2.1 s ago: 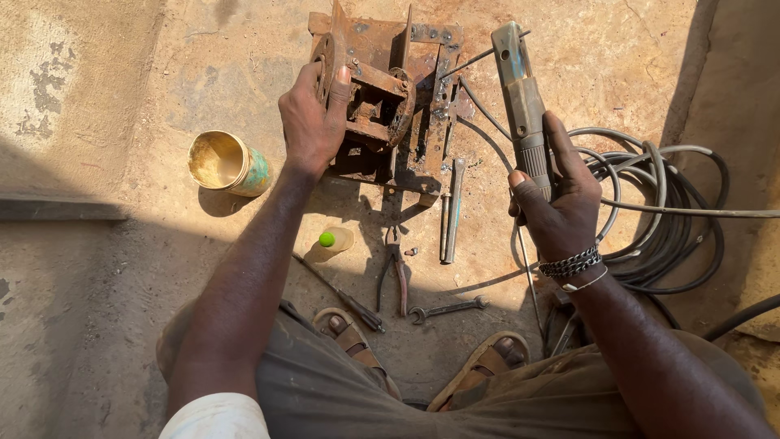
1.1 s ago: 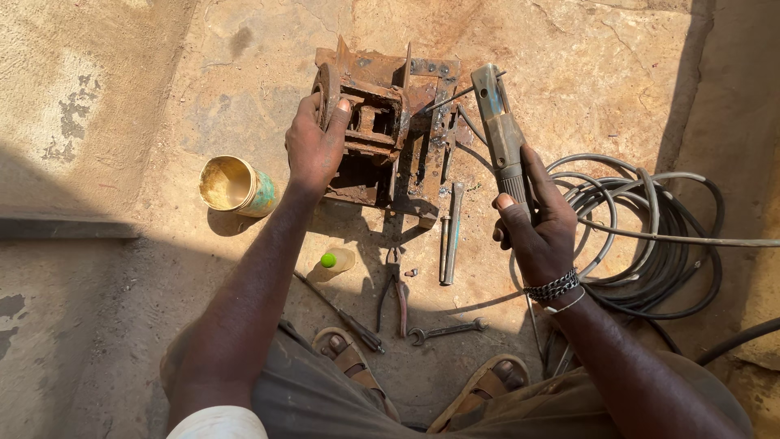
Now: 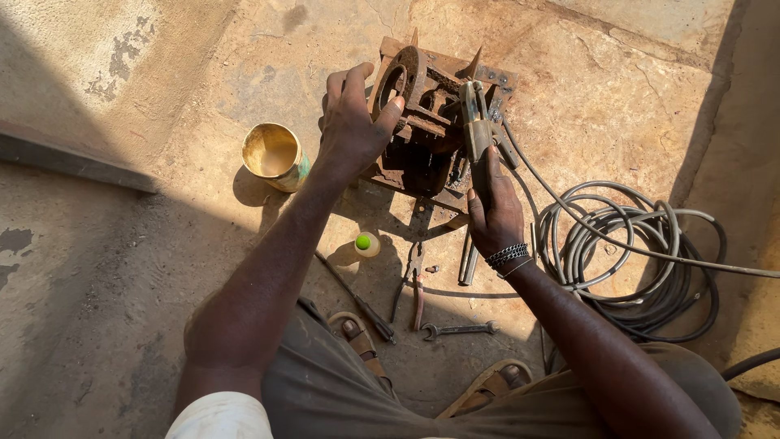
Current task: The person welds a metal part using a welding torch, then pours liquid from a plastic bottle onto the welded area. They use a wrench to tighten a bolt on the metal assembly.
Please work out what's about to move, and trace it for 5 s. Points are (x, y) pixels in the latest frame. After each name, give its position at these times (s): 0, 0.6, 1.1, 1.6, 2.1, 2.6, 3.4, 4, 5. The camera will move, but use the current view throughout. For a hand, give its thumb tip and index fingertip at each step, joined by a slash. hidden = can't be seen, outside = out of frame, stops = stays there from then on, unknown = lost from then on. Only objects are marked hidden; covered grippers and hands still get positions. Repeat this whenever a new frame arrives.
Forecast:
welding electrode holder: (479, 140) (478, 141) (477, 144) (475, 142) (489, 138) (622, 143) (560, 148) (527, 160) (546, 153)
rusty flanged metal part: (420, 100) (423, 99) (419, 102) (418, 104) (418, 104) (432, 93) (438, 95) (434, 97) (437, 105)
left hand: (397, 106)/(365, 67) (399, 118)/(374, 79) (396, 116)/(371, 75) (412, 205)/(391, 169) (408, 165)/(382, 131) (419, 105)/(401, 71) (431, 59)/(415, 88) (430, 97)/(404, 65) (438, 74)/(396, 58)
right hand: (472, 191)/(497, 145) (471, 192)/(494, 145) (470, 190)/(492, 143) (469, 184)/(478, 149) (481, 180)/(504, 130) (600, 199)/(642, 151) (553, 199)/(586, 151) (522, 212)/(547, 165) (536, 204)/(566, 158)

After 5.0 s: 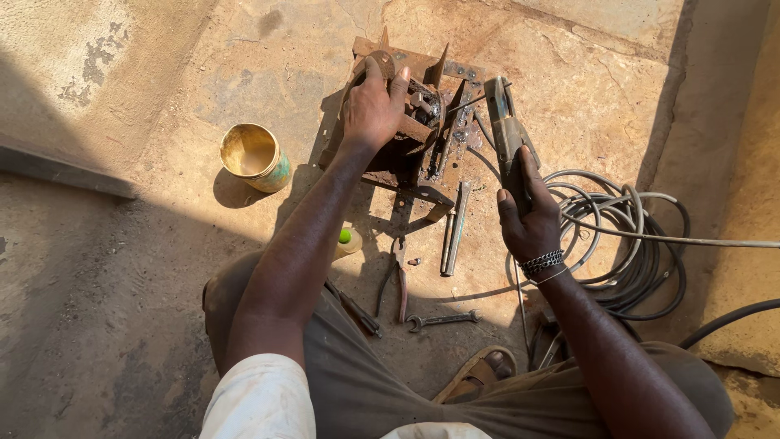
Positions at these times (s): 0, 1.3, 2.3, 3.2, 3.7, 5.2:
welding electrode holder: (508, 143) (479, 132) (480, 129) (481, 129) (485, 131) (475, 127)
left hand: (405, 72)/(365, 59) (363, 61)/(320, 25) (364, 62)/(323, 30) (374, 69)/(340, 38) (379, 71)/(344, 37) (378, 74)/(348, 41)
right hand: (502, 192)/(527, 146) (478, 181)/(497, 128) (477, 177)/(498, 126) (479, 180)/(499, 127) (481, 184)/(500, 132) (476, 181)/(494, 129)

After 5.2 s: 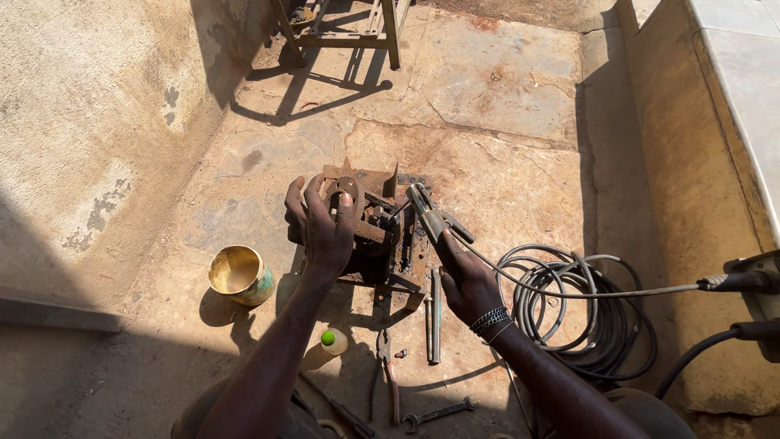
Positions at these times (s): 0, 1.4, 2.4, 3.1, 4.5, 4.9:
welding electrode holder: (434, 228) (437, 233) (436, 230) (443, 227) (492, 248) (489, 247)
left hand: (347, 199)/(321, 177) (349, 201)/(318, 177) (351, 198)/(322, 176) (348, 198)/(320, 177) (282, 205)/(252, 186) (291, 206)/(256, 181)
right hand: (444, 273)/(450, 228) (447, 274)/(449, 235) (444, 275)/(449, 230) (447, 267)/(460, 229) (479, 232)/(502, 232) (483, 270)/(503, 244)

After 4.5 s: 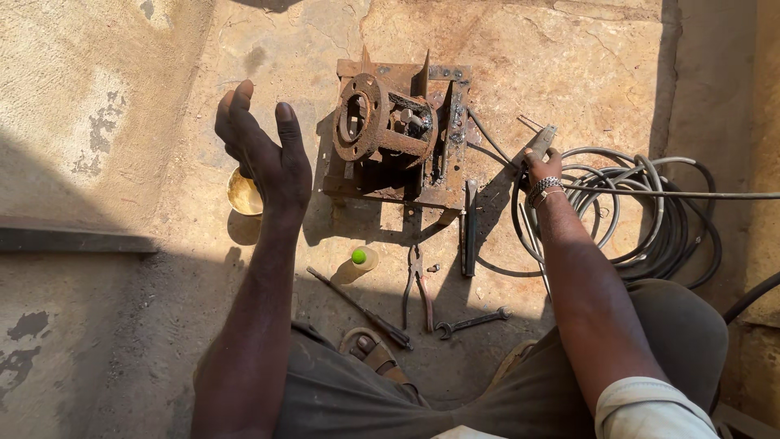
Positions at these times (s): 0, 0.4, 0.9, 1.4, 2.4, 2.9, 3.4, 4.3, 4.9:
steel chisel with blue paint: (470, 229) (470, 229) (470, 229) (470, 229) (466, 226) (475, 206) (485, 150) (476, 128) (499, 104)
left hand: (287, 109)/(248, 86) (297, 109)/(249, 78) (128, 427)/(81, 351) unknown
right hand: (522, 131)/(549, 130) (524, 177)/(551, 145) (422, 314)/(419, 293) (421, 286)/(423, 275) (452, 261)/(469, 227) (458, 202)/(458, 220) (475, 188)/(475, 189) (494, 148)/(487, 116) (500, 132)/(495, 100)

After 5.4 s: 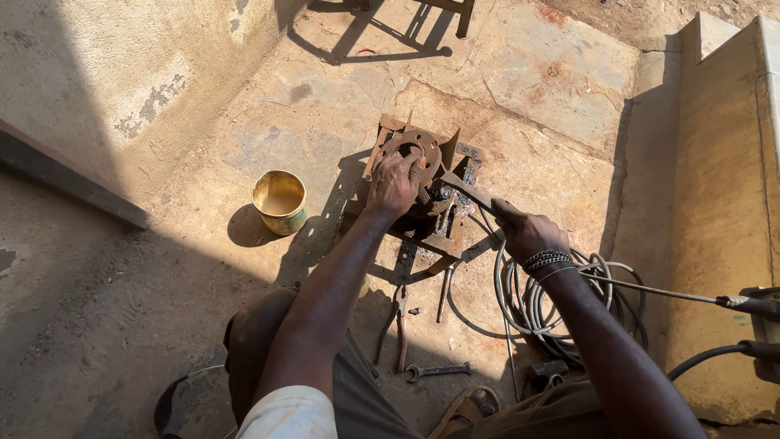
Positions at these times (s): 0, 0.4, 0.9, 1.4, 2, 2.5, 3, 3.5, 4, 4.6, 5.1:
steel chisel with blue paint: (485, 202) (480, 208) (500, 188) (530, 209) (562, 156) (587, 163) (575, 179) (491, 206) (479, 222) (448, 204) (453, 208)
small plastic bottle with green cap: (359, 286) (359, 286) (359, 286) (359, 286) (361, 283) (456, 282) (452, 269) (452, 266) (443, 266) (437, 259) (436, 258)
left hand: (417, 165)/(418, 152) (425, 161)/(416, 155) (424, 158)/(418, 156) (384, 201)/(347, 172) (377, 277)/(346, 274) (460, 276)/(451, 275) (457, 254)/(451, 261) (457, 255)/(455, 261) (451, 258)/(448, 265) (445, 250)/(443, 260) (444, 251)/(440, 260)
right hand: (503, 220)/(497, 201) (502, 228)/(496, 208) (502, 215)/(504, 188) (545, 235)/(542, 213) (568, 184)/(565, 163) (588, 188)/(582, 172) (579, 203)/(575, 188) (501, 221)/(505, 219) (465, 217)/(460, 217) (452, 199)/(454, 208) (461, 207)/(452, 214)

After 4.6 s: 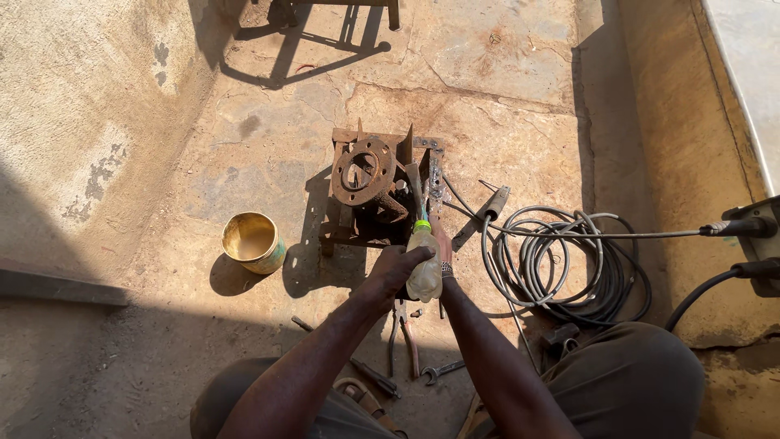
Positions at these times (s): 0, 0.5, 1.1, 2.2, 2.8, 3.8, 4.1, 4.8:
steel chisel with blue paint: (420, 205) (427, 206) (463, 206) (431, 198) (465, 205) (459, 199) (431, 196) (464, 201)
small plastic bottle with green cap: (423, 262) (422, 262) (419, 257) (415, 244) (407, 243) (405, 238) stops
left hand: (428, 252)/(430, 261) (427, 253)/(427, 261) (423, 248)/(422, 259) (419, 235)/(419, 245) (412, 233)/(412, 243) (408, 228)/(409, 239) stops
right hand: (421, 200)/(427, 207) (434, 204)/(427, 212) (437, 201)/(437, 198) (420, 195)/(431, 193) (450, 192)/(440, 203) (440, 190)/(438, 195) (445, 188)/(442, 196) (448, 187)/(442, 191)

